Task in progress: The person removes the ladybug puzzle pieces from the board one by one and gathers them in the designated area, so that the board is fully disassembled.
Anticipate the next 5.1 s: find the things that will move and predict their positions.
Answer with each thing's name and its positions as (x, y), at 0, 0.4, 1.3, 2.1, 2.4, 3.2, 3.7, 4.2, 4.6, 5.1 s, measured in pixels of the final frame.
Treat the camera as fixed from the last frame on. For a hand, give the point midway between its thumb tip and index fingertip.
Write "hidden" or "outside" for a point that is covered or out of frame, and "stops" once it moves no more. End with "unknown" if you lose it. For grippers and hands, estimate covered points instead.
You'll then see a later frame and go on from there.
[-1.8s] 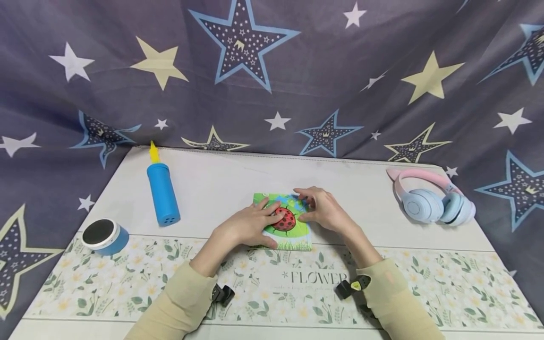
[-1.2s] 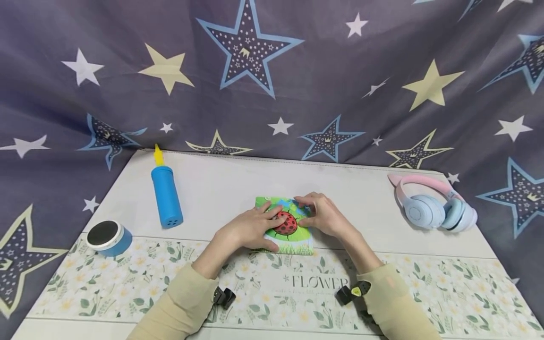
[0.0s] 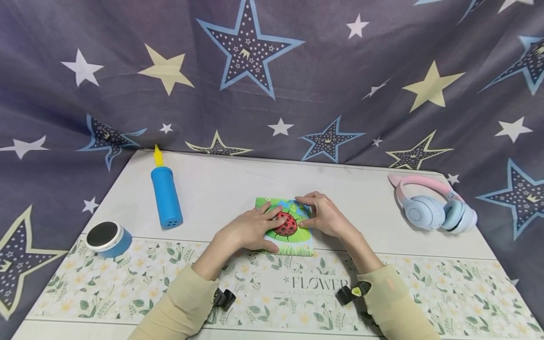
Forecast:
blue and green corner puzzle piece: (302, 209) (302, 209) (301, 208) (300, 208) (300, 208) (301, 207) (327, 210) (363, 213) (371, 212) (375, 212)
right hand: (291, 210) (291, 211) (290, 211) (293, 208) (294, 208) (296, 207) (324, 206) (358, 209) (368, 208) (371, 210)

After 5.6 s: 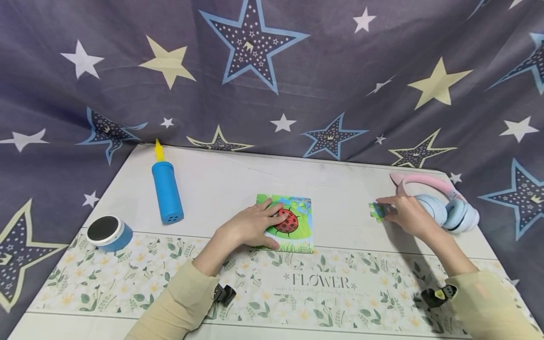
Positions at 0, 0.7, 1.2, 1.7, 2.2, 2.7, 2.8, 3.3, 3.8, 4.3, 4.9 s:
red and green puzzle piece: (299, 223) (299, 223) (299, 223) (299, 223) (300, 222) (300, 222) (300, 222) (300, 221) (300, 221) (302, 220) (343, 221)
right hand: (374, 208) (353, 185) (322, 187) (301, 203) (293, 216) (293, 219) (293, 219) (293, 222) (292, 223) (297, 219) (340, 218)

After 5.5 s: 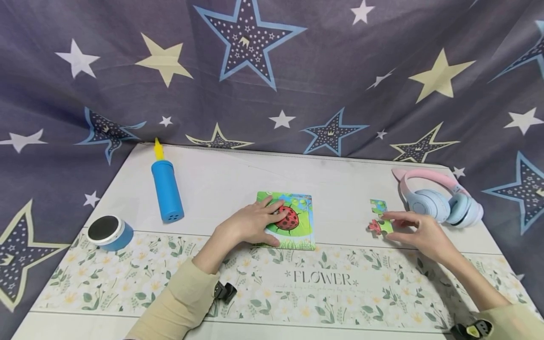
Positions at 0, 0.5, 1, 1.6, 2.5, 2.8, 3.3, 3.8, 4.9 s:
right hand: (377, 225) (381, 226) (380, 225) (373, 208) (312, 196) (297, 210) (292, 224) (292, 226) (291, 232)

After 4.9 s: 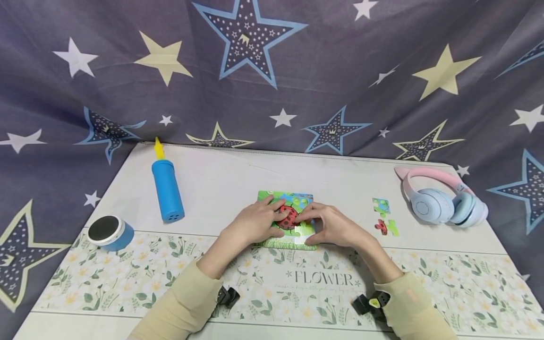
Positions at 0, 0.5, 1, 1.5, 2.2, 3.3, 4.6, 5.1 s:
green grass corner puzzle piece: (303, 234) (303, 234) (304, 234) (305, 235) (343, 231) (393, 251) stops
right hand: (292, 232) (293, 232) (293, 233) (295, 233) (338, 228) (386, 249) (363, 194) (331, 175)

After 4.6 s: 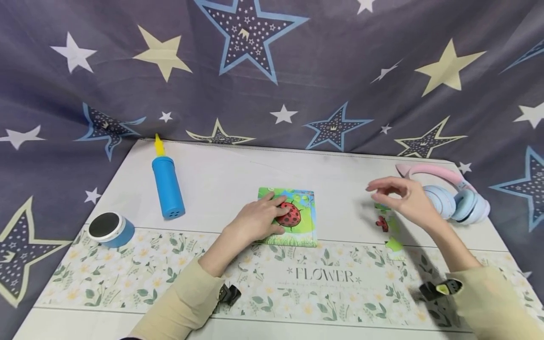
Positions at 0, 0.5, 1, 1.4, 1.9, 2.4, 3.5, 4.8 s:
blue, green and red puzzle piece: (288, 195) (288, 195) (288, 195) (288, 195) (288, 197) (287, 197) (288, 197) (322, 192)
right hand: (365, 191) (332, 173) (299, 180) (287, 194) (286, 197) (284, 199) (285, 199) (320, 192)

